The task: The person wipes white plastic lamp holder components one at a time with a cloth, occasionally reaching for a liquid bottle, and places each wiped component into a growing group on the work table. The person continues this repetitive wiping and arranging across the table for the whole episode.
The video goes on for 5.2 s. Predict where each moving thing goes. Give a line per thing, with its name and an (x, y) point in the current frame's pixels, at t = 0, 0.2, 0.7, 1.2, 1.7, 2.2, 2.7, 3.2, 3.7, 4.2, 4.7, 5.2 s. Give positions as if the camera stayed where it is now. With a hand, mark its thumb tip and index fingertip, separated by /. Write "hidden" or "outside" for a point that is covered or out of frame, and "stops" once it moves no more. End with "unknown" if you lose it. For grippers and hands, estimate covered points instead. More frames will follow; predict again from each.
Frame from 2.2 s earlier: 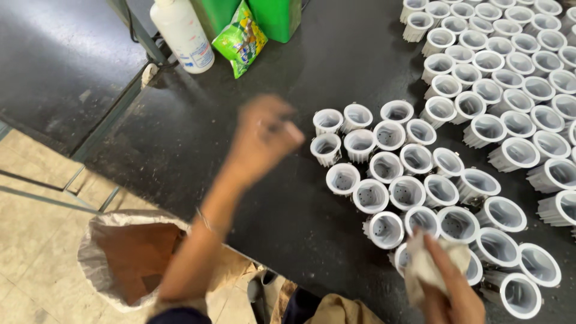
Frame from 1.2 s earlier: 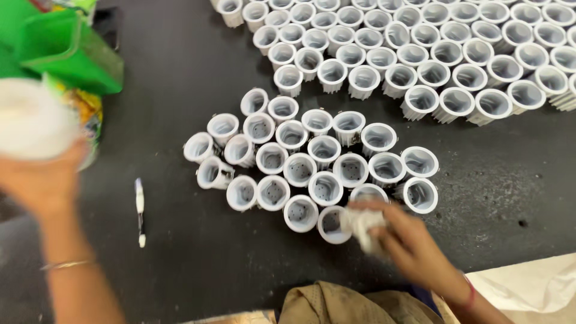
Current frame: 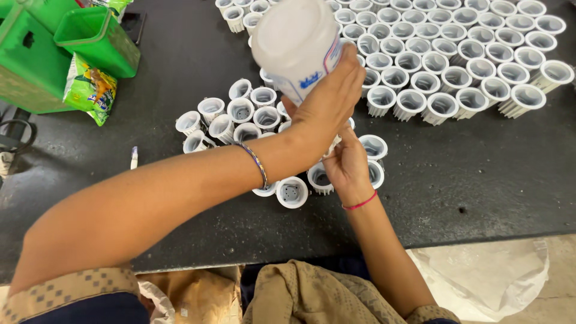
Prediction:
white plastic liquid bottle: (299, 50) (310, 50) (335, 48) (404, 72) (508, 129) (508, 135) (513, 128) (513, 128) (513, 128) (513, 128) (513, 128) outside
off-white wiping cloth: (333, 144) (337, 148) (395, 146) (472, 143) outside outside (443, 179) (372, 141) (412, 150) (427, 179) (429, 174) (505, 172)
white plastic lamp holder: (374, 175) (374, 175) (374, 175) (374, 175) (374, 175) (374, 175) (374, 175) (374, 175) (374, 175) (374, 175) (371, 182) (393, 191)
left hand: (301, 99)/(344, 72) (316, 97)/(360, 71) (323, 94)/(376, 72) (451, 89)/(498, 58) (542, 167)/(525, 98) (519, 165)/(508, 117) (449, 191)/(434, 156) (369, 146)/(364, 128) (326, 160)/(321, 141) (363, 201)/(349, 161) (379, 192)/(367, 161) (395, 204)/(391, 174)
right hand: (343, 120)/(331, 109) (348, 123)/(337, 111) (356, 127)/(345, 114) (497, 125)/(501, 113) outside outside (465, 173)/(455, 168) (391, 142)/(382, 126) (411, 149)/(418, 135) (431, 177)/(438, 167) (437, 171)/(449, 149) (513, 169)/(529, 155)

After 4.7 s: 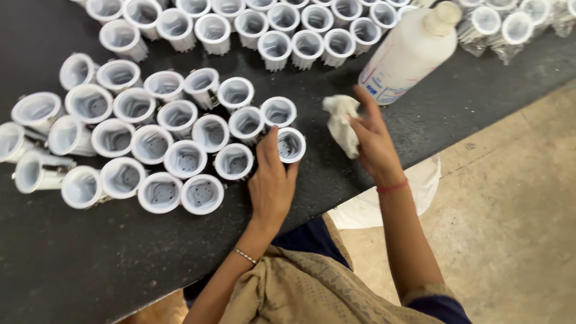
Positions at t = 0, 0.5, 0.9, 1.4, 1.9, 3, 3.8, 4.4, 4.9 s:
white plastic liquid bottle: (409, 54) (461, 44) stops
off-white wiping cloth: (342, 121) (407, 100) (360, 153) (319, 163) (329, 139) (379, 161) (309, 130) (315, 173) (317, 142)
white plastic lamp holder: (289, 145) (313, 148) (315, 146) (315, 153) (315, 153) (361, 100) stops
white plastic lamp holder: (278, 112) (278, 112) (278, 112) (278, 112) (278, 112) (278, 112) (278, 112) (302, 143) (292, 164)
left hand: (297, 158)/(274, 127) (317, 165)/(304, 134) (318, 164)/(312, 129) (314, 170)/(311, 135) (319, 171)/(315, 137) (359, 158)/(350, 129) (298, 144)/(298, 138) (267, 138)/(290, 133) (265, 137)/(291, 149)
right hand: (349, 117)/(356, 89) (413, 95)/(423, 78) (367, 151)/(367, 134) (324, 175)/(315, 157) (338, 157)/(327, 139) (393, 157)/(382, 144) (313, 128)/(305, 101) (312, 168)/(308, 151) (333, 151)/(315, 140)

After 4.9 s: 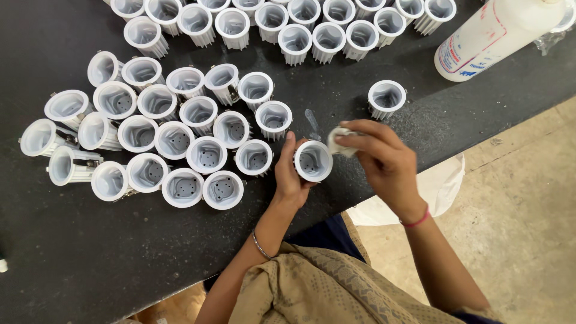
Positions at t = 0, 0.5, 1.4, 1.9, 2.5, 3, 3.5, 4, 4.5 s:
off-white wiping cloth: (342, 141) (327, 160) (318, 152) (349, 185) (439, 120) (399, 131) (371, 102) (312, 131) (342, 198)
white plastic lamp holder: (386, 98) (386, 98) (386, 98) (386, 98) (386, 98) (386, 98) (388, 68) stops
white plastic lamp holder: (312, 161) (316, 166) (320, 163) (314, 158) (441, 93) (426, 70) stops
white plastic lamp holder: (274, 119) (274, 119) (274, 119) (274, 119) (274, 119) (274, 119) (274, 119) (290, 111) (306, 145)
left hand: (287, 134)/(313, 146) (297, 138)/(316, 157) (295, 137)/(316, 154) (291, 137)/(313, 143) (310, 139)/(327, 140) (317, 141)/(330, 140) (308, 134)/(322, 139) (288, 136)/(302, 155) (281, 131)/(304, 133)
right hand: (358, 150)/(341, 139) (348, 160)/(327, 154) (336, 164)/(315, 150) (361, 190)/(340, 172) (440, 124)/(438, 108) (404, 131)/(405, 99) (367, 105)/(366, 76) (315, 128)/(299, 112) (344, 190)/(333, 161)

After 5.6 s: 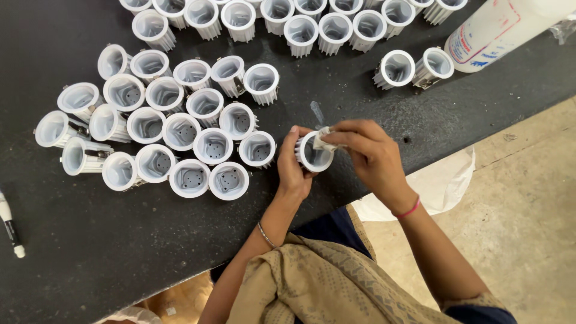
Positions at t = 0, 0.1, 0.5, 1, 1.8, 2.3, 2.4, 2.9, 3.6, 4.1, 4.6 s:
off-white wiping cloth: (325, 140) (328, 147) (343, 184) (412, 137) (290, 93) (335, 175) (348, 156) (308, 153) (330, 158) (346, 171) (381, 131)
white plastic lamp holder: (314, 151) (311, 147) (313, 146) (418, 105) (428, 92) stops
white plastic lamp holder: (261, 82) (261, 82) (261, 82) (261, 82) (269, 80) (308, 132) (308, 136) (313, 143) (313, 144) (328, 143) (390, 95)
left hand: (291, 128)/(311, 136) (290, 127)/(309, 133) (290, 130)/(310, 133) (290, 126)/(312, 119) (281, 123)/(296, 128) (281, 119)/(306, 117) (280, 121)/(303, 124) (290, 123)/(311, 130) (287, 126)/(307, 130) (296, 124)/(318, 118) (290, 120)/(306, 113)
right hand: (346, 146)/(328, 137) (345, 154)/(329, 142) (347, 187)/(335, 164) (413, 132)/(417, 112) (293, 94)/(278, 80) (339, 166)/(328, 143) (346, 150)/(336, 130) (341, 156)/(309, 152) (351, 164)/(330, 155) (353, 168)/(339, 150) (379, 128)/(381, 102)

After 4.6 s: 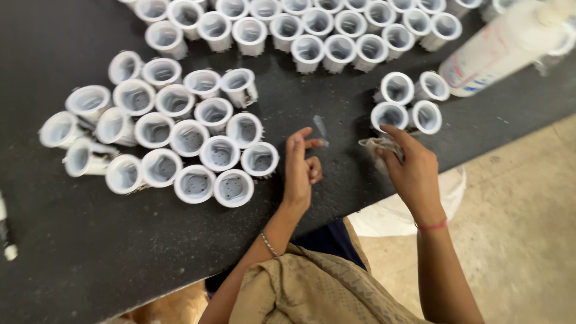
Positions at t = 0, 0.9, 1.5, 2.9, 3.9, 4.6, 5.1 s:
off-white wiping cloth: (380, 151) (332, 132) (316, 137) (373, 175) (299, 187) (323, 187) (342, 182)
white plastic lamp holder: (239, 86) (309, 111) (314, 158) (331, 136) (364, 90) stops
white plastic lamp holder: (259, 159) (259, 159) (259, 159) (259, 159) (259, 159) (316, 158) (337, 157)
left hand: (295, 136)/(309, 130) (278, 133)/(301, 123) (295, 137)/(311, 142) (330, 141)/(317, 116) (253, 202)/(244, 181) outside outside
right hand: (378, 149)/(381, 125) (335, 133)/(321, 119) (332, 147)/(317, 129) (376, 174)/(376, 158) (308, 188)/(289, 160) (324, 182)/(322, 167) (343, 182)/(342, 166)

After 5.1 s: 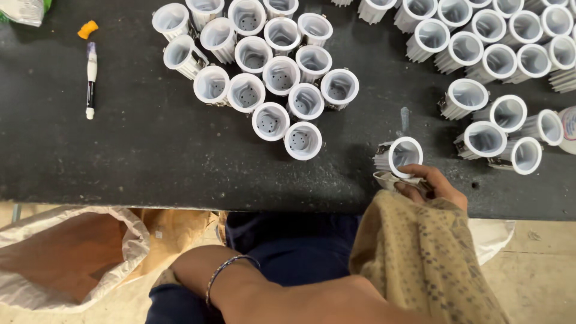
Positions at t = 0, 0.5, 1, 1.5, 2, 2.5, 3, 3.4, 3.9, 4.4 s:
off-white wiping cloth: (396, 183) (391, 186) (376, 196) (400, 206) (347, 206) (387, 180) (429, 197) (459, 204) (436, 183) (430, 180)
white plastic lamp holder: (401, 157) (396, 153) (376, 158) (346, 175) (358, 178) (359, 178) (398, 150) (446, 131) (442, 122) (442, 122)
white plastic lamp holder: (339, 88) (339, 88) (339, 88) (339, 88) (339, 88) (339, 88) (339, 88) (339, 88) (347, 90) (379, 154)
right hand: (398, 183)/(404, 167) (395, 185)/(399, 167) (379, 192)/(382, 175) (397, 209)/(399, 186) (379, 216)/(357, 210) (413, 195)/(395, 180) (435, 198)/(439, 184) (467, 206)/(476, 191) (446, 183)/(451, 168) (435, 178)/(441, 164)

